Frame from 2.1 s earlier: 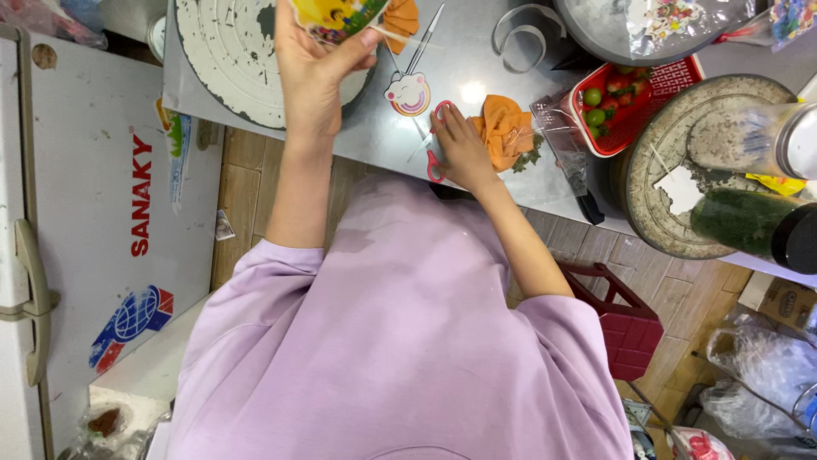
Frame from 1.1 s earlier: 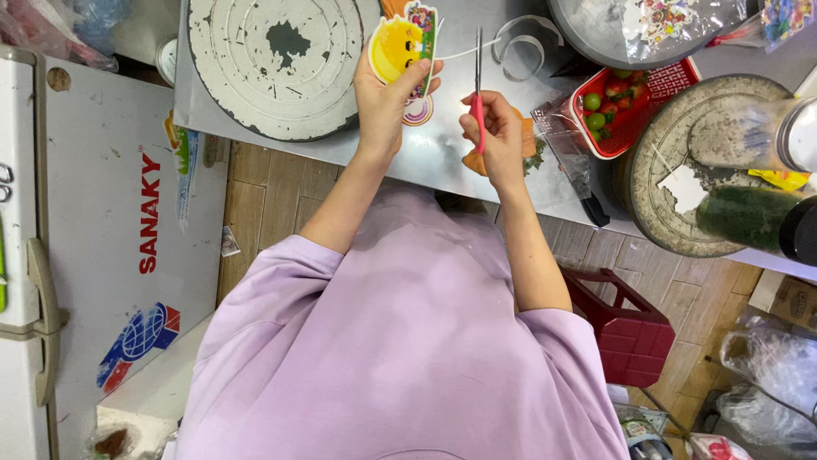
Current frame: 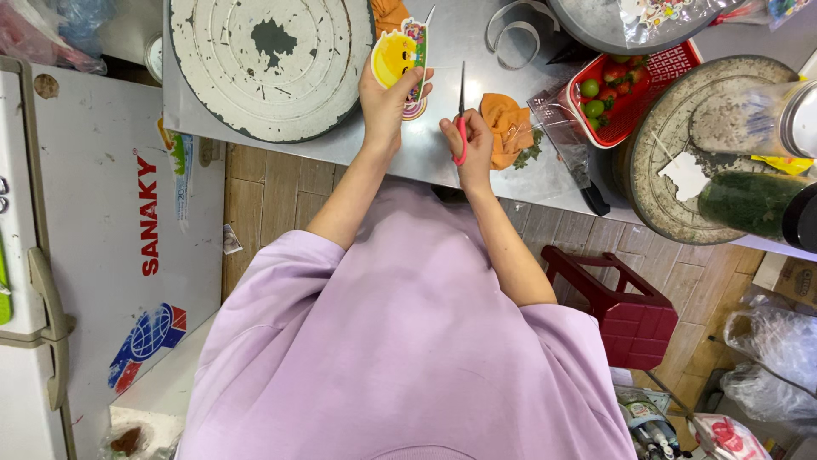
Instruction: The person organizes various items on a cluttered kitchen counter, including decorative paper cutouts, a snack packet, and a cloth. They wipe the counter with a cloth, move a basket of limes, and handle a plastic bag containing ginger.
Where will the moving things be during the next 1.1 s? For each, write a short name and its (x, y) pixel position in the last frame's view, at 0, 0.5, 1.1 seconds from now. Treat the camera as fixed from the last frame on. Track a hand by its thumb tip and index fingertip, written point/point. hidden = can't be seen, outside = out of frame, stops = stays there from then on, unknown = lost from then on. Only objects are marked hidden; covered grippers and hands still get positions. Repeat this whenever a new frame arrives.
yellow cartoon paper cake topper: (398, 56) (426, 70) (725, 282)
red-handled scissors: (461, 120) (447, 114) (667, 186)
left hand: (416, 70)/(403, 44) (427, 98)/(399, 58) (688, 275)/(733, 273)
right hand: (443, 120)/(454, 132) (446, 124)/(461, 97) (739, 300)/(761, 295)

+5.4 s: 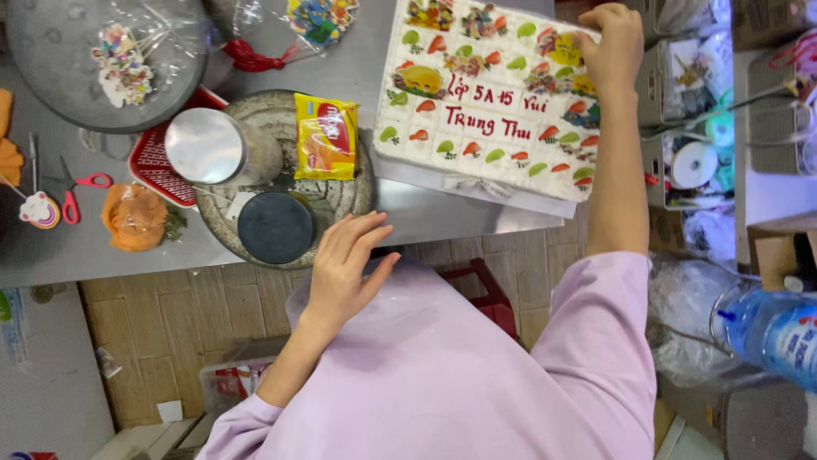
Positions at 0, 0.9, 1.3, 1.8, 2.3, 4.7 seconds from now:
yellow cartoon paper cake topper: (563, 47) (502, 34) stops
dark green jar with black lid: (277, 226) (277, 226) (277, 226) (299, 170) (338, 28) (255, 52)
clear jar with silver lid: (220, 148) (220, 148) (220, 148) (205, 131) (235, 126) (206, 53)
yellow Nabati wafer packet: (327, 137) (327, 137) (327, 137) (327, 137) (327, 137) (346, 144)
left hand: (395, 256)/(386, 228) (242, 332)/(228, 309) (224, 296)/(208, 271) (258, 167)/(167, 109) (286, 153)/(173, 90) (272, 72)/(237, 44)
right hand: (578, 33)/(585, 19) outside (287, 216)/(320, 126) (320, 203)/(366, 107) (341, 47)/outside (354, 159)/(385, 132)

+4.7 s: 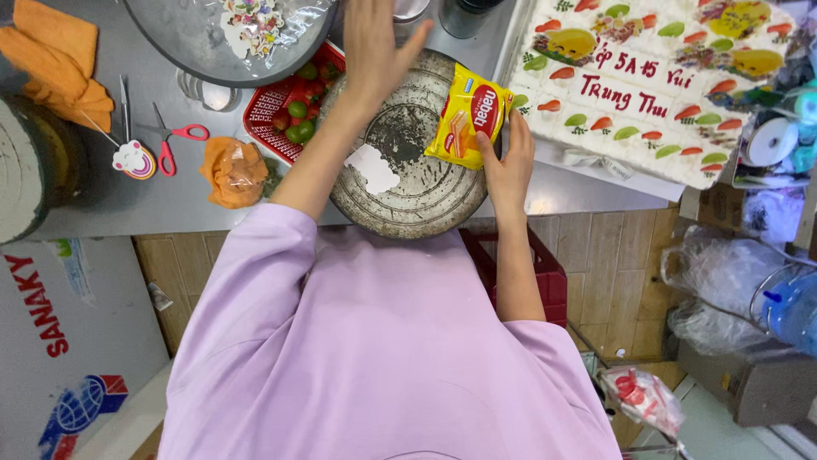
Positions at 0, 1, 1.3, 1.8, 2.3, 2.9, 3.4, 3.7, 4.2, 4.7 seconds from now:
yellow Nabati wafer packet: (470, 118) (235, 187) outside outside outside outside outside outside outside outside
left hand: (427, 32)/outside (216, 176)/(239, 162) (91, 258)/(77, 229) outside outside outside outside outside outside outside
right hand: (479, 135)/(514, 112) (268, 153)/(263, 118) (44, 296)/(6, 241) outside outside outside outside outside outside outside

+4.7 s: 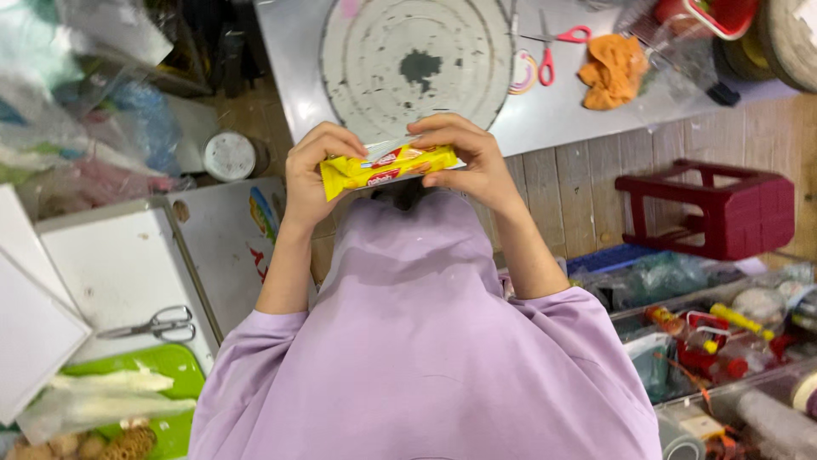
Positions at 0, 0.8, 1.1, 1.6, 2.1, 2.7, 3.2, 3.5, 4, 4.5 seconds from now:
yellow Nabati wafer packet: (389, 166) (665, 183) (701, 237) (666, 319) (630, 346) (592, 373) (584, 367) (620, 335) (736, 293) (735, 264)
left hand: (377, 176)/(357, 158) (635, 195)/(642, 168) (693, 234)/(697, 221) (667, 310)/(670, 306) (642, 344)/(647, 340) (597, 337)/(600, 329) (586, 341)/(588, 339) (601, 397)/(600, 393) (733, 285)/(747, 253) (741, 267)/(738, 260)
right hand: (422, 186)/(416, 148) (677, 213)/(686, 192) (707, 257)/(708, 250) (661, 335)/(660, 338) (622, 357)/(617, 362) (592, 382)/(589, 379) (584, 378)/(582, 371) (619, 347)/(616, 339) (733, 304)/(741, 299) (754, 282)/(767, 270)

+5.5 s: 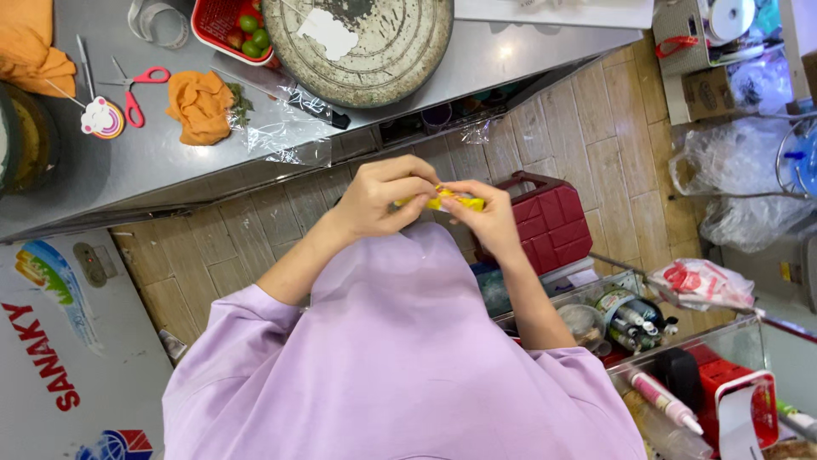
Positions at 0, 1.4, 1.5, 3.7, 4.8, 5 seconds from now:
yellow Nabati wafer packet: (443, 201) (134, 42) (142, 33) outside hidden hidden
crumpled orange cloth: (200, 106) (200, 106) (200, 106) (200, 106) (325, 93) (326, 94)
clear plastic bag: (291, 128) (291, 128) (291, 128) (291, 128) (291, 128) (296, 84)
left hand: (434, 205)/(438, 189) (115, 66)/(130, 60) (120, 43)/(124, 39) outside outside (186, 144)/(191, 123)
right hand: (447, 205)/(443, 191) (238, 165)/(243, 143) (243, 166)/(248, 145) outside (211, 109)/(202, 75) (286, 121)/(294, 74)

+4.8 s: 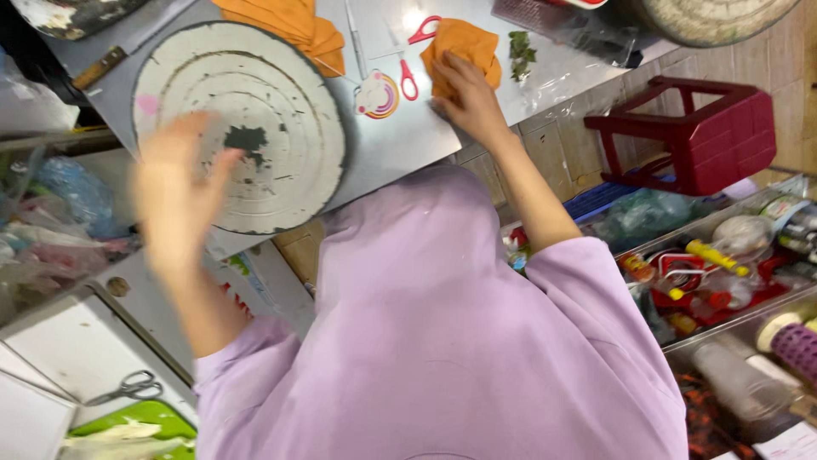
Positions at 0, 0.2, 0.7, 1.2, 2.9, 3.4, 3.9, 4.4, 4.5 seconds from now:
clear plastic bag: (562, 70) (579, 73) (710, 81) (622, 115) (624, 112) (627, 111) (630, 110) (624, 118) (623, 114)
pile of green leaf scraps: (521, 55) (521, 55) (569, 44) (589, 59) (590, 53) (590, 53) (590, 53) hidden hidden
left hand: (240, 152)/(207, 121) (467, 156)/(468, 131) (548, 64)/(578, 27) (587, 50)/(597, 16) unknown
right hand: (443, 104)/(444, 65) (522, 110)/(553, 57) (683, 111)/(706, 88) (625, 130)/(624, 129) (617, 131)/(616, 123) (629, 121)/(621, 105) (636, 118)/(633, 102) (631, 130)/(632, 113) (631, 129)/(632, 113)

